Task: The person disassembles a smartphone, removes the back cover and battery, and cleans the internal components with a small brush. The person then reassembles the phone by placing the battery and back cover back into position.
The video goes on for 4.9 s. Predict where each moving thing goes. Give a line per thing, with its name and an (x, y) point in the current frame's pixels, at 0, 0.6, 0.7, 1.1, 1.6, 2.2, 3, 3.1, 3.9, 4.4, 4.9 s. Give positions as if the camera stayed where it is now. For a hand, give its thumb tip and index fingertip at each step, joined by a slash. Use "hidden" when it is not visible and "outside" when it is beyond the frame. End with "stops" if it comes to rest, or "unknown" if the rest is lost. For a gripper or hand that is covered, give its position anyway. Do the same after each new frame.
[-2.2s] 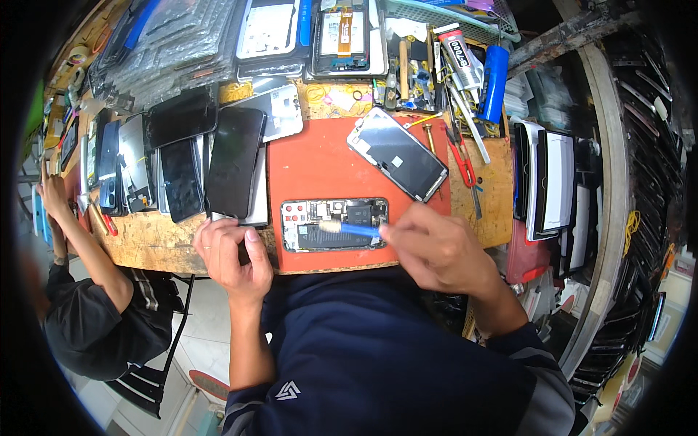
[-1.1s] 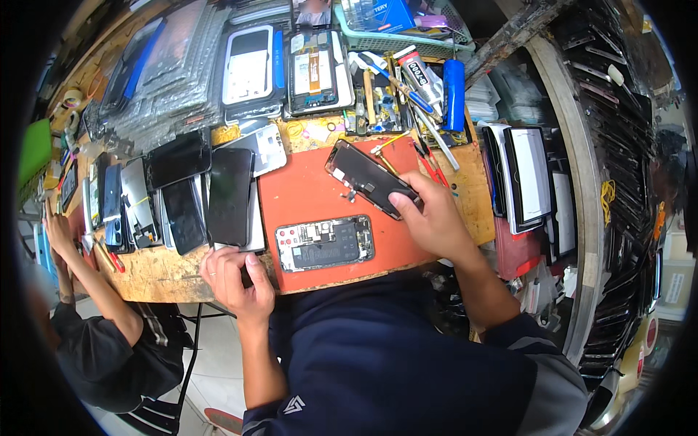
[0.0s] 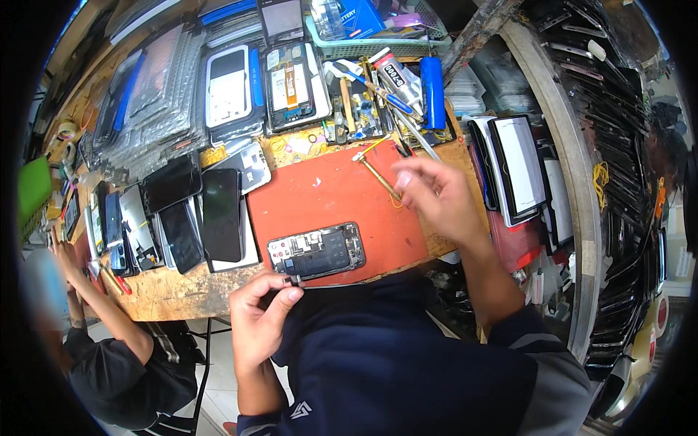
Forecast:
blue toothbrush: (376, 89) (372, 76) (360, 111) (329, 268) (332, 280) (330, 274) (327, 275) (325, 285) (332, 283) (359, 164) (377, 97)
black phone screen panel with flex cables: (325, 290) (332, 314) (333, 311) (333, 307) (335, 312) (336, 312) (336, 312) (334, 313) (335, 311) (335, 315) (303, 284)
left hand: (299, 289)/(295, 286) (313, 314)/(312, 311) (317, 311)/(317, 308) (314, 307)/(315, 305) (312, 306)/(316, 306) (311, 305)/(315, 304) (310, 306)/(315, 304) (311, 306)/(315, 303) (310, 305)/(315, 304) (310, 307)/(312, 306) (279, 282)/(279, 279)
right hand: (398, 178)/(386, 170) (398, 101)/(391, 84) (392, 132)/(380, 114) (375, 256)/(353, 250) (369, 270)/(350, 266) (371, 263)/(349, 263) (368, 267)/(347, 266) (364, 273)/(343, 273) (370, 267)/(348, 268) (394, 179)/(381, 161) (526, 426)/(512, 418)

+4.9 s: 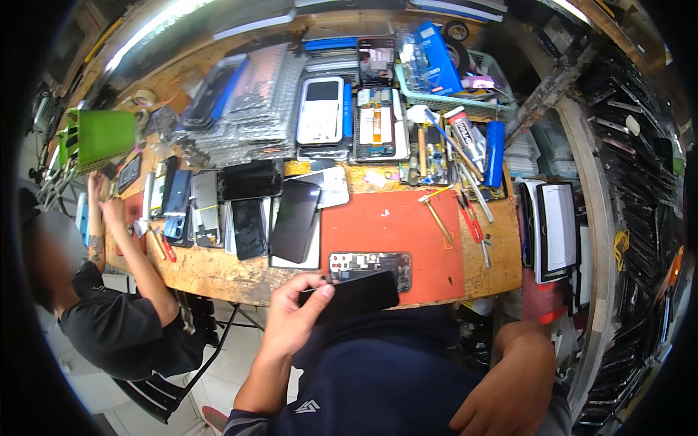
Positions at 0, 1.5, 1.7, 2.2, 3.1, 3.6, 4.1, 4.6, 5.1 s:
black phone screen panel with flex cables: (352, 296) (384, 246) (371, 250) (374, 244) (365, 248) (363, 248) (363, 250) (362, 250) (361, 256)
left hand: (331, 290)/(331, 287) (318, 286)/(316, 271) (305, 295)/(303, 289) (332, 295)/(332, 290) (345, 288)/(354, 270) (344, 291)/(352, 272) (347, 288)/(352, 269) (346, 293)/(355, 274) (346, 294)/(356, 274)
right hand: outside (408, 261)/(404, 253) (401, 256)/(397, 248) (402, 248)/(398, 240) (393, 252)/(388, 245) (390, 253)/(388, 246) (391, 254)/(387, 247) (390, 258)/(386, 248) (392, 260)/(386, 250)

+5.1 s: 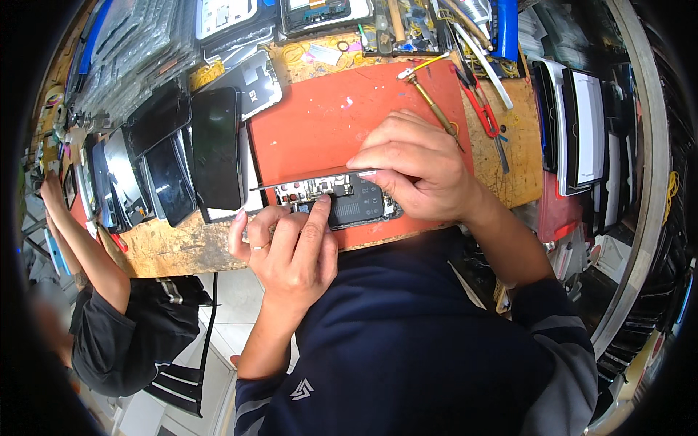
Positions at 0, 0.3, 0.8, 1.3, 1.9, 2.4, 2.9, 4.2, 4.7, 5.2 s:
left hand: (315, 230)/(322, 201) (318, 227)/(324, 198) (325, 223)/(329, 194) (319, 225)/(325, 194) (322, 222)/(326, 190) (325, 226)/(325, 192) (329, 222)/(326, 185) (338, 225)/(327, 193) (339, 228)/(328, 189) (340, 229)/(326, 195)
right hand: (369, 174)/(357, 164) (376, 173)/(354, 168) (376, 175)/(356, 170) (376, 174)/(355, 169) (375, 175)/(355, 170) (374, 174)/(355, 169) (370, 175)/(357, 167) (379, 197)/(368, 168) (382, 191)/(370, 167) (384, 186)/(370, 162)

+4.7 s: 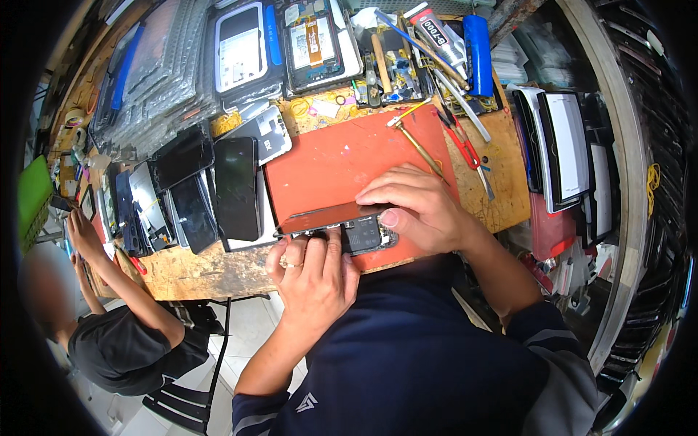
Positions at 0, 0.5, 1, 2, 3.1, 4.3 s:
left hand: (343, 258)/(333, 224) (345, 259)/(331, 229) (354, 264)/(340, 235) (353, 270)/(348, 253) (347, 273)/(349, 257) (333, 270)/(329, 259)

